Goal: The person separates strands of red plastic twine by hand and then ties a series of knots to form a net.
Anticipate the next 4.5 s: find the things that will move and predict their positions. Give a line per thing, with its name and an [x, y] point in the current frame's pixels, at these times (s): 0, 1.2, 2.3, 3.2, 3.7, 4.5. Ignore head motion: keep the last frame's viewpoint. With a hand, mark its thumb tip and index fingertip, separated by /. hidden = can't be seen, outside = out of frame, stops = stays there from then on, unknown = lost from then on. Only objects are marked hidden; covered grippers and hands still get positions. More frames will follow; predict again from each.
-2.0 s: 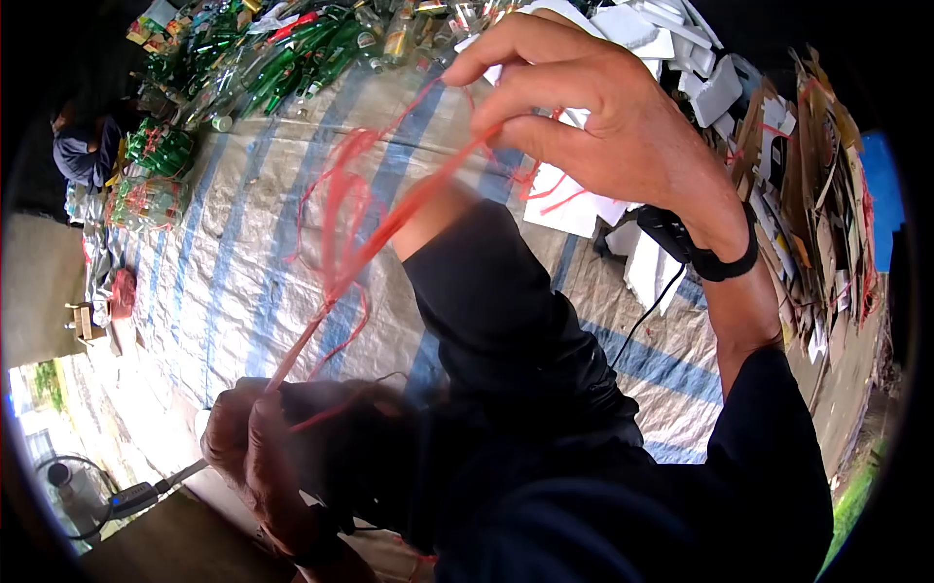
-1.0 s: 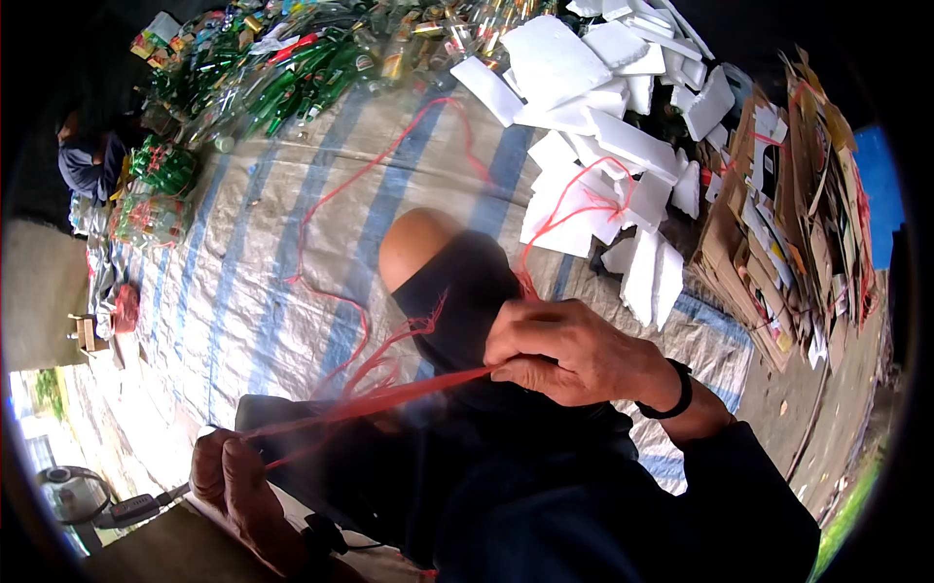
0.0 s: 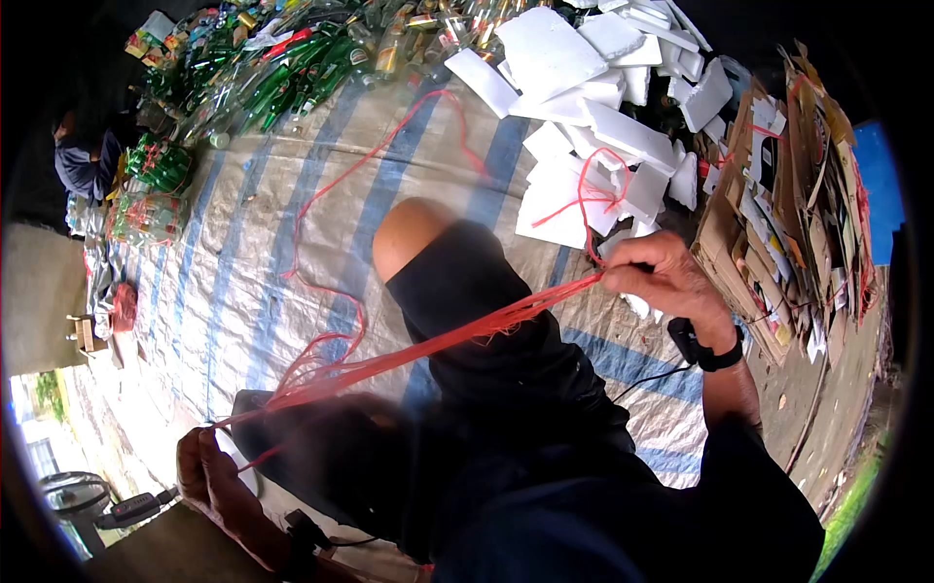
tangled bunch of red plastic twine: [416, 351] [426, 314] [390, 322] [353, 342] [332, 349] [359, 329]
left hand: [200, 427]/[211, 428] [156, 429]/[161, 422] [164, 425]/[164, 420] [165, 425]/[168, 424] [168, 428]/[171, 426] [174, 427]/[176, 426]
right hand: [603, 279]/[613, 276] [622, 232]/[623, 234] [611, 224]/[611, 225] [612, 196]/[628, 214] [621, 184]/[648, 197] [622, 174]/[646, 189]

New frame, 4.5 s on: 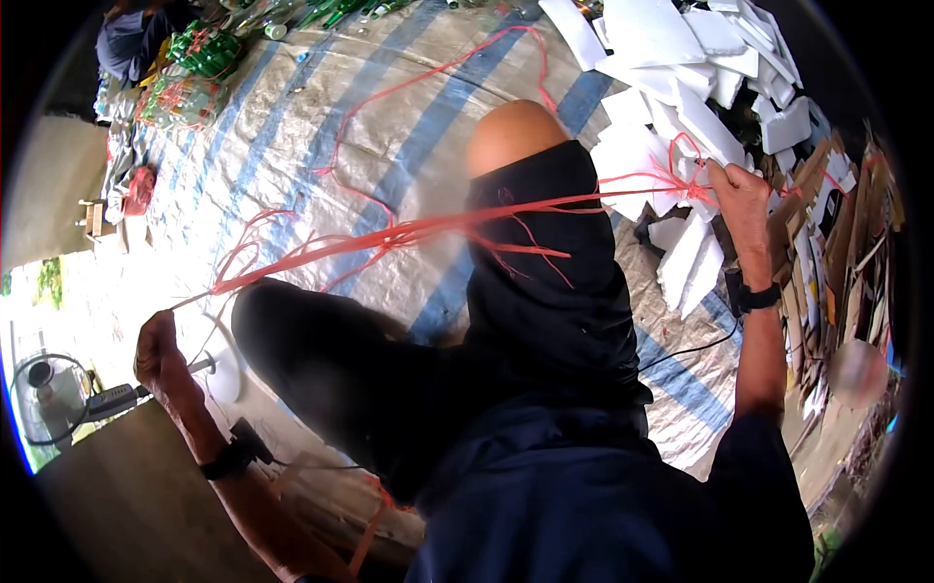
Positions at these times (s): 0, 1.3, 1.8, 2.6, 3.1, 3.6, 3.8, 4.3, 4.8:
tangled bunch of red plastic twine: [416, 229] [390, 448] [448, 421] [481, 418] [385, 381] [349, 179] [425, 58] outside [489, 94]
left hand: [164, 314]/[167, 313] [214, 542]/[189, 517] [332, 539]/[327, 527] [292, 490]/[294, 484] [124, 327]/[125, 330] [82, 88]/[83, 99] unknown
right hand: [711, 161]/[729, 183] [620, 272]/[630, 278] [638, 355]/[633, 352] [629, 363]/[623, 366] [631, 377]/[623, 380] [636, 392]/[624, 396] [638, 376]/[623, 385] [688, 302]/[679, 342] [674, 282]/[667, 304]

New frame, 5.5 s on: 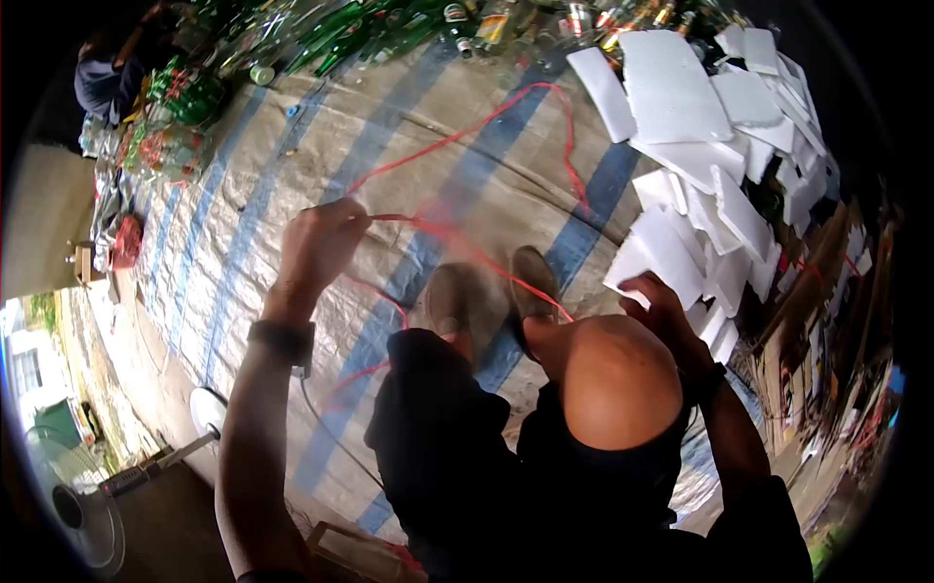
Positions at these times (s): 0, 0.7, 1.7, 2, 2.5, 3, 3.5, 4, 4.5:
tangled bunch of red plastic twine: [467, 243] [483, 236] [433, 220] [489, 240] [528, 240] [512, 247] [509, 293] [503, 303] [501, 302]
single strand of red plastic twine: [382, 169] [382, 169] [382, 169] [382, 169] [368, 180] [387, 153] [515, 183] [483, 178] [480, 189]
left hand: [364, 216]/[361, 213] [402, 235]/[399, 233] [389, 204]/[387, 202] [338, 221]/[330, 211] [342, 249]/[342, 251] [352, 238]/[356, 237] [411, 261]/[426, 255] [434, 254]/[451, 251] [425, 240]/[439, 243]
right hand: [626, 301]/[625, 286] [652, 422]/[653, 417] [436, 237]/[442, 244] [521, 180]/[523, 207] [574, 195]/[570, 222] [517, 208]/[515, 237] [451, 251]/[462, 266] [428, 216]/[411, 239] [423, 223]/[417, 259]

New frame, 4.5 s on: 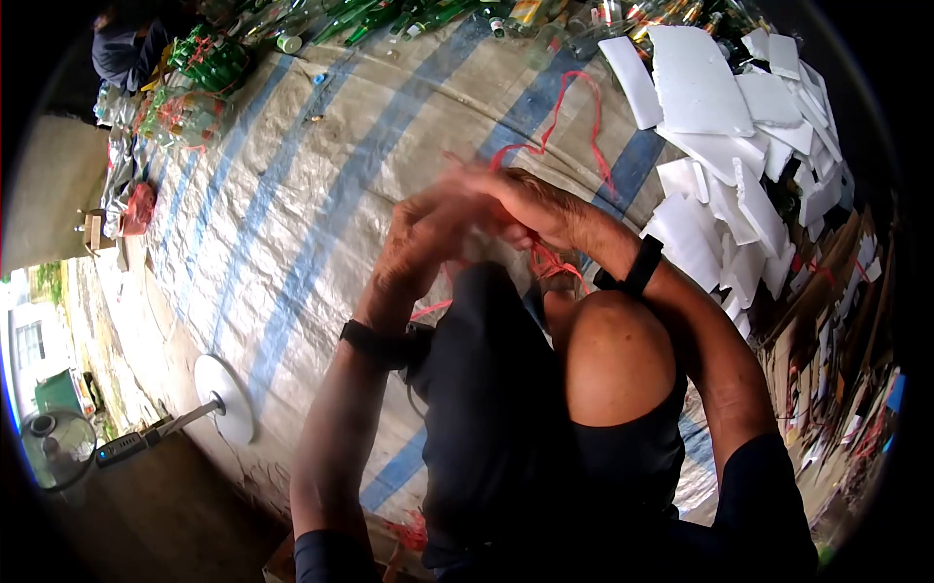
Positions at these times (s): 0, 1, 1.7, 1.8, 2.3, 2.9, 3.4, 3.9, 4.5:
tangled bunch of red plastic twine: [541, 257] [556, 242] [504, 205] [504, 205] [506, 206] [507, 175] [555, 180] [570, 186] [618, 183]
single strand of red plastic twine: [525, 146] [537, 147] [518, 126] [515, 134] [510, 138] [543, 146] [552, 145] [585, 141] [634, 135]
left hand: [469, 190]/[482, 195] [445, 167]/[456, 172] [413, 148]/[420, 151] [411, 147]/[417, 150] [370, 158]/[374, 150] [367, 152]/[370, 152] [428, 153]/[440, 145] [490, 202]/[496, 205] [516, 165]/[509, 183]
right hand: [470, 171]/[459, 209] [483, 156]/[470, 195] [550, 243]/[540, 259] [554, 244]/[545, 263] [599, 261]/[595, 279] [600, 231]/[598, 246] [532, 248]/[536, 253] [494, 217]/[480, 206] [535, 197]/[501, 161]

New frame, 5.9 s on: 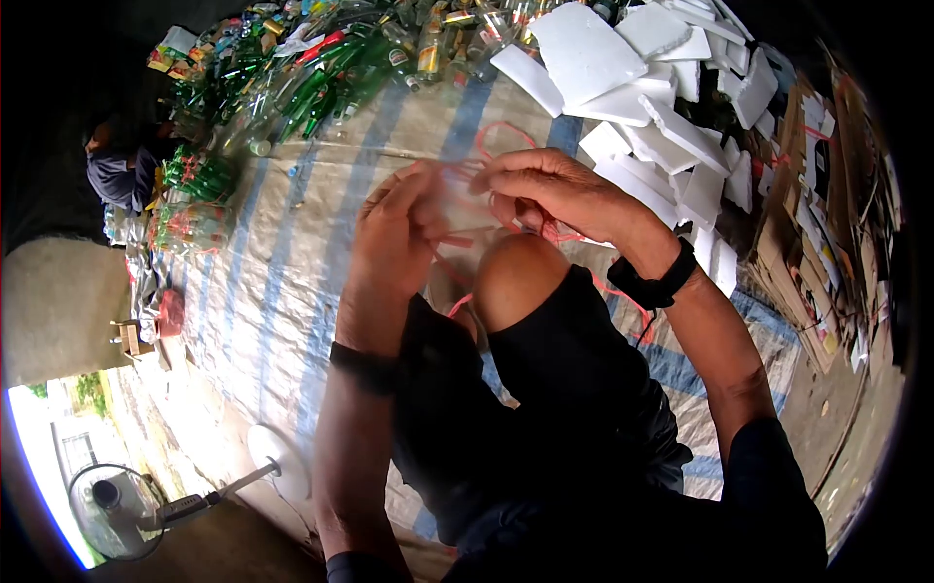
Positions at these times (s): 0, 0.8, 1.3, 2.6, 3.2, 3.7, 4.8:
tangled bunch of red plastic twine: [533, 222] [509, 197] [518, 195] [584, 168] [556, 151] [567, 181] [577, 218]
left hand: [422, 165]/[434, 162] [431, 166]/[444, 161] [427, 168]/[435, 161] [449, 166]/[466, 178] [455, 167]/[462, 173] [448, 197]/[449, 180] [414, 169]/[425, 168]
right hand: [496, 179]/[482, 194] [506, 147]/[494, 153] [486, 119]/[475, 125] [477, 160]/[463, 161] [471, 187]/[460, 172] [466, 203]/[462, 183] [717, 238]/[715, 255]

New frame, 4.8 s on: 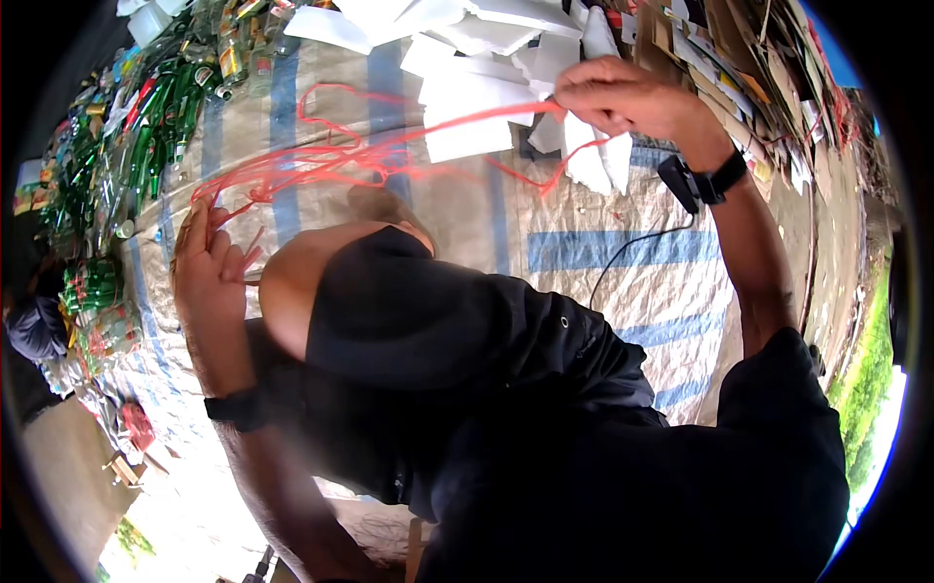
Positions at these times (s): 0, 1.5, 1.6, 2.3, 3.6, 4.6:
tangled bunch of red plastic twine: [365, 157] [325, 188] [322, 189] [316, 170] [326, 47] [380, 53]
left hand: [197, 202]/[210, 193] [268, 180]/[282, 175] [266, 181]/[282, 176] [275, 189]/[286, 190] [262, 196]/[269, 199] [232, 201]/[244, 202]
right hand: [561, 99]/[571, 120] [250, 130]/[244, 140] [234, 135]/[230, 145] [221, 94]/[218, 89] outside [499, 2]/[499, 25]

